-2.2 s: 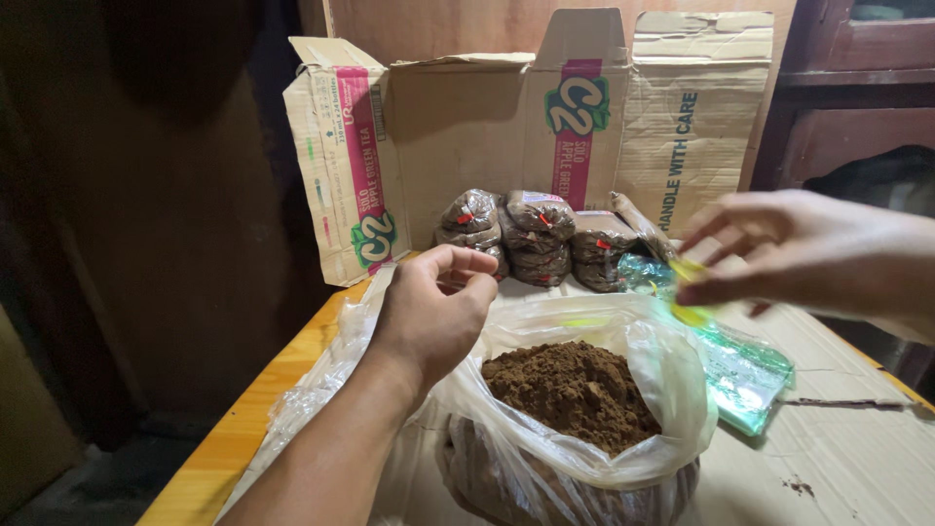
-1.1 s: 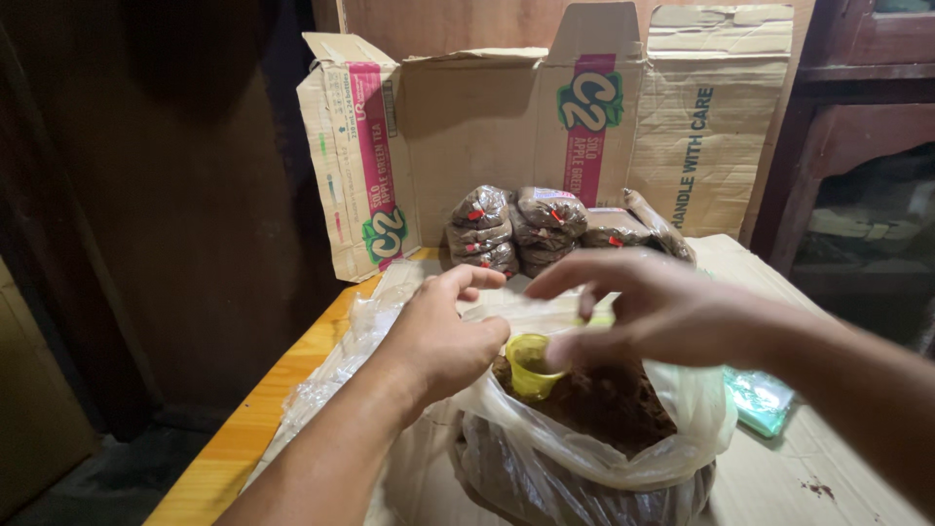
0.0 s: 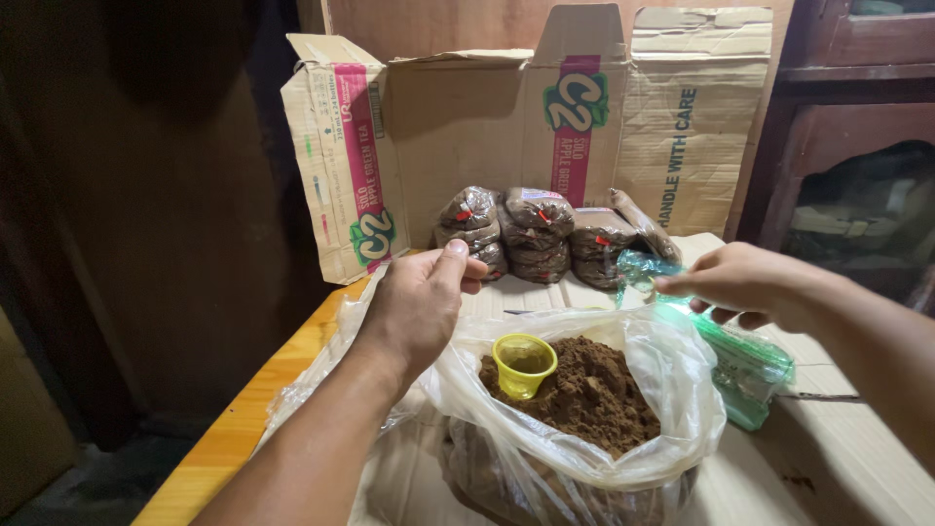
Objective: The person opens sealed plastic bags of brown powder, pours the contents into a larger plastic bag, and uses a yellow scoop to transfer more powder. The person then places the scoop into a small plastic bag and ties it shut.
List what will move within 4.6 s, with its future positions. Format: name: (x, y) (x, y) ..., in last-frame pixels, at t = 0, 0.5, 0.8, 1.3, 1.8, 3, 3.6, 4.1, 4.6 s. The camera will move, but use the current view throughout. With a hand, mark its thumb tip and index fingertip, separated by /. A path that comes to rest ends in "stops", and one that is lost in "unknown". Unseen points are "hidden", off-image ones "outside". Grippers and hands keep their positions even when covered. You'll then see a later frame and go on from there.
folded cardboard scoop with yellow side: hidden (647, 245) (586, 266) (598, 293) (618, 333) (562, 299) (680, 306) (624, 336) (632, 291)
left hand: (460, 243)/(482, 277) (493, 257)/(494, 273) (567, 236)/(563, 249) (570, 263)/(576, 268) (487, 316)/(488, 306) (480, 293)/(474, 286) (514, 315)/(509, 333) (513, 330)/(520, 335) (530, 390)/(504, 342)
right hand: (652, 290)/(681, 302) (667, 237)/(682, 209) (599, 254)/(600, 204) (617, 251)/(624, 247) (630, 330)/(630, 325) (599, 264)/(589, 268) (701, 278)/(706, 289) (641, 330)/(637, 342) (673, 283)/(663, 295)

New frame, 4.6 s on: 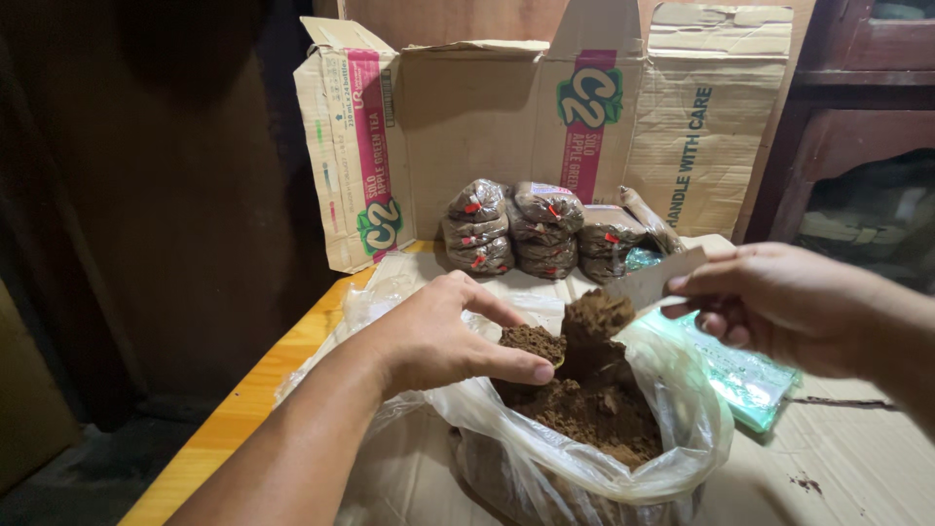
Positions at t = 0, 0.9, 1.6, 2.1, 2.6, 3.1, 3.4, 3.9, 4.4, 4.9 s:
small yellow plastic cup: (532, 354) hidden hidden hidden (571, 366) (565, 373) stops
folded cardboard scoop with yellow side: (643, 288) (651, 276) (651, 310) (649, 284) (644, 312) (618, 318) (608, 316) (622, 296) (685, 306) (603, 325)
left hand: (540, 382)/(512, 333) (586, 375)/(529, 346) (572, 387)/(523, 363) (573, 394)/(534, 353) (559, 364)/(530, 337) (474, 263)/(504, 290) (470, 233)/(465, 258) (696, 432)/(637, 425) (739, 388)/(729, 400) (495, 323)/(484, 306)
right hand: (686, 281)/(674, 294) (683, 259)/(673, 263) (681, 287)/(675, 293) (690, 261)/(688, 271) (684, 320)/(690, 310) (651, 338)/(650, 326) (641, 334)/(644, 318) (656, 305)/(668, 301) (661, 324)/(665, 305) (632, 345)/(643, 335)

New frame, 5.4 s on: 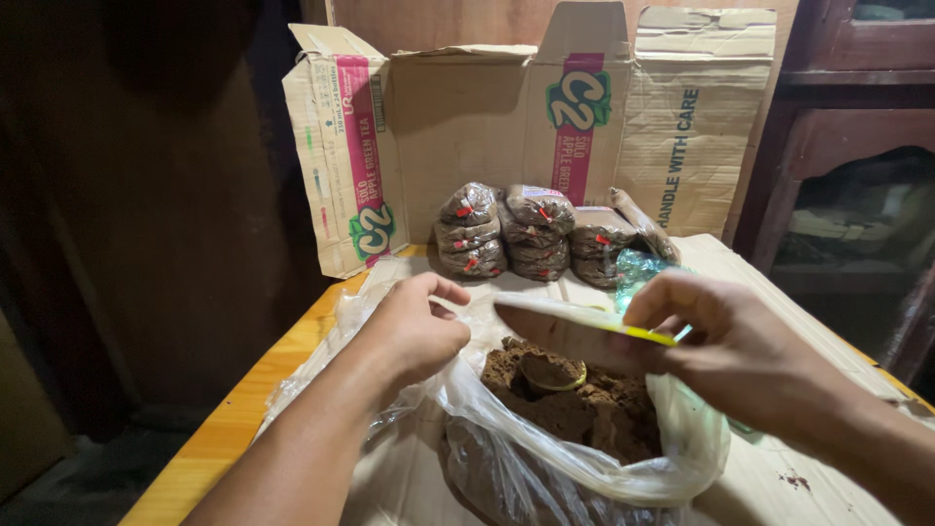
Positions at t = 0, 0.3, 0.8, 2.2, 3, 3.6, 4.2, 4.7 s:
folded cardboard scoop with yellow side: (584, 336) (594, 325) (566, 338) (564, 344) (578, 327) (564, 359) (602, 331) (617, 355)
left hand: (452, 340)/(461, 307) (465, 310)/(466, 279) (462, 316)/(459, 284) (459, 311)/(458, 283) (462, 309)/(462, 287) (464, 306)/(463, 285) (481, 284)/(480, 266) (534, 274)/(530, 276)
right hand: (619, 356)/(626, 341) (628, 346)/(638, 327) (584, 352)/(605, 344) (591, 361)/(607, 348) (595, 342)/(613, 335) (591, 372)/(608, 359) (621, 344)/(640, 327) (615, 338)/(595, 282)

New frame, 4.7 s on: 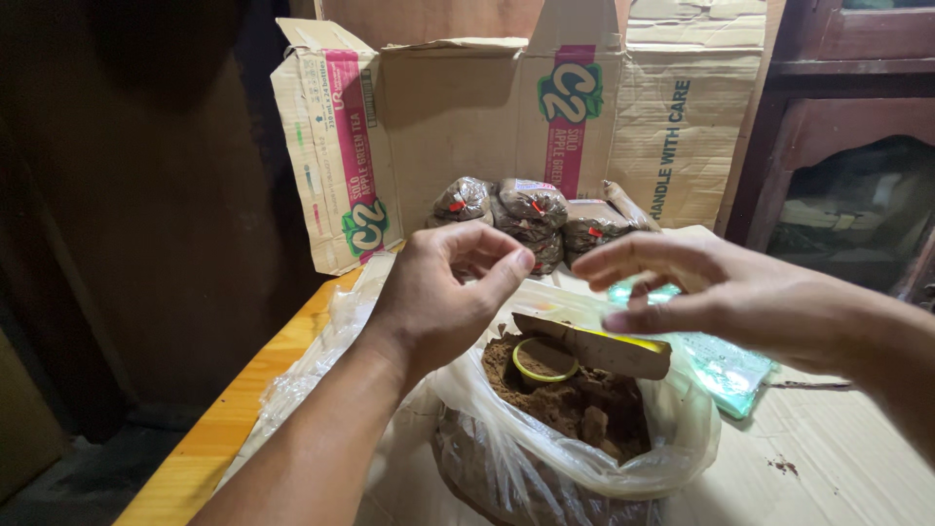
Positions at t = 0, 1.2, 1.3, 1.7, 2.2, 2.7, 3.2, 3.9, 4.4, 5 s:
green-printed pack of plastic bags: (728, 370) (728, 370) (728, 370) (706, 302) (593, 250) (526, 281) (516, 274) (528, 259) (522, 264) (531, 268)
left hand: (525, 263)/(522, 266) (502, 256)/(527, 227) (502, 256)/(525, 229) (506, 251)/(524, 229) (578, 223)/(557, 232) (480, 258)/(482, 232) (500, 244)/(508, 248) (506, 234)/(503, 250) (506, 237)/(496, 251) (512, 239)/(510, 254)
right hand: (607, 326)/(587, 271) (684, 302)/(664, 264) (700, 339)/(690, 291) (675, 289)/(672, 267) (601, 207)/(577, 179) (585, 236)/(575, 237) (573, 261)/(545, 266) (578, 243)/(550, 237) (574, 241)/(542, 233) (584, 264)/(545, 237)

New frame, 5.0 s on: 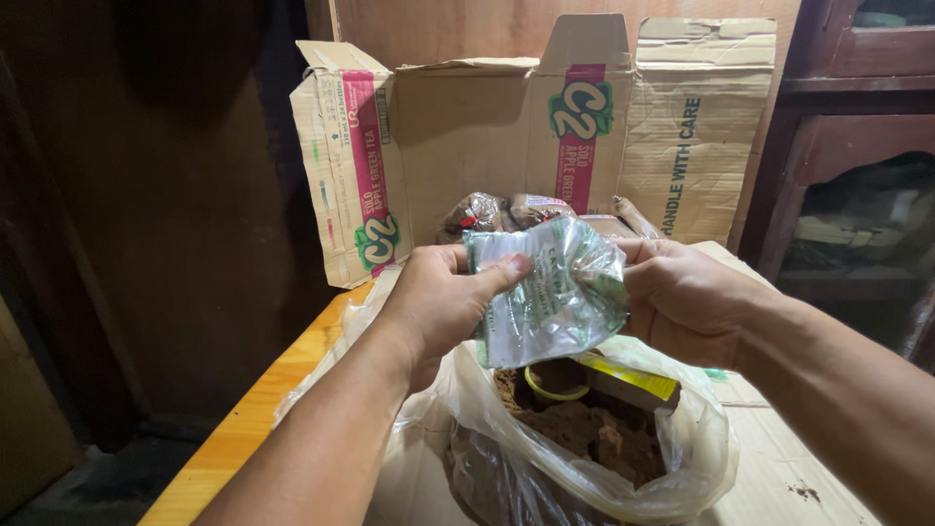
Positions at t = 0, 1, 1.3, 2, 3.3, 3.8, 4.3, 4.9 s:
green-printed pack of plastic bags: (546, 292) (541, 274) (541, 285) (521, 319) (366, 409) (408, 409) stops
small clear plastic bag: hidden hidden hidden hidden (607, 268) (593, 264) (565, 247) (564, 256)
left hand: (526, 261)/(524, 275) (479, 224)/(501, 258) (464, 189)/(547, 256) (516, 280)/(539, 273) (352, 378)/(350, 377) (579, 231)/(560, 268) (509, 229)/(502, 243) (553, 207)/(534, 238)
right hand: (596, 285)/(558, 259) (605, 256)/(578, 245) (604, 260)/(564, 242) (591, 220)/(569, 223) (634, 246)/(616, 220) (599, 234)/(590, 216) (639, 204)/(617, 204) (598, 224)/(583, 226)

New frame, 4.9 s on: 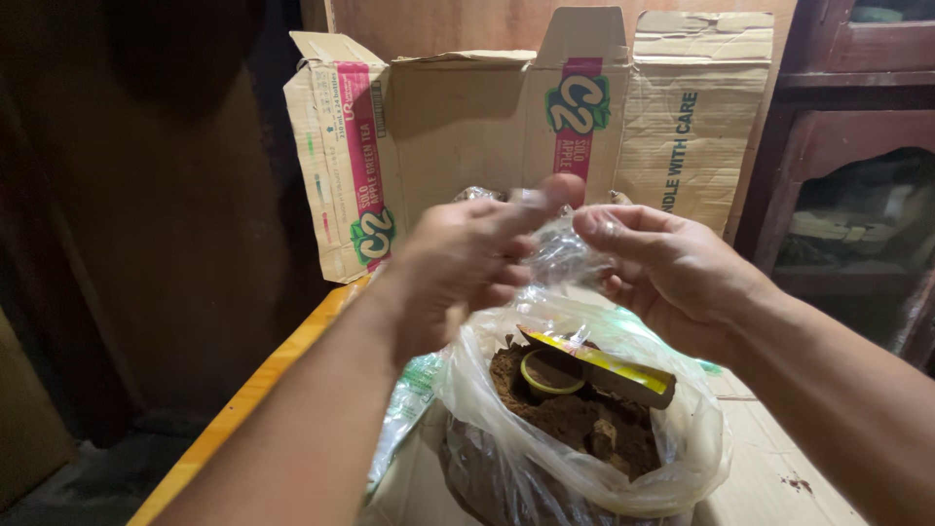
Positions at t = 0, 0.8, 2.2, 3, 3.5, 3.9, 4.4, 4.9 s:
small yellow plastic cup: (552, 376) (552, 376) (551, 373) (536, 336) (546, 320) (551, 311) (552, 302) (577, 299)
small clear plastic bag: (561, 250) (546, 254) (529, 278) (519, 279) (530, 286) (538, 290) (533, 289) (567, 290)
left hand: (550, 201)/(531, 232) (545, 257)/(533, 255) (493, 259)/(495, 268) (492, 262)/(490, 270) (519, 269)/(532, 277) (532, 269)/(544, 274) (530, 262)/(545, 271) (547, 285)/(560, 281)
right hand: (595, 217)/(580, 220) (579, 243)/(568, 236) (563, 367)/(581, 346) (564, 348)/(559, 308) (575, 299)/(547, 290) (584, 274)/(553, 285) (580, 272)/(558, 286) (568, 272)/(574, 269)

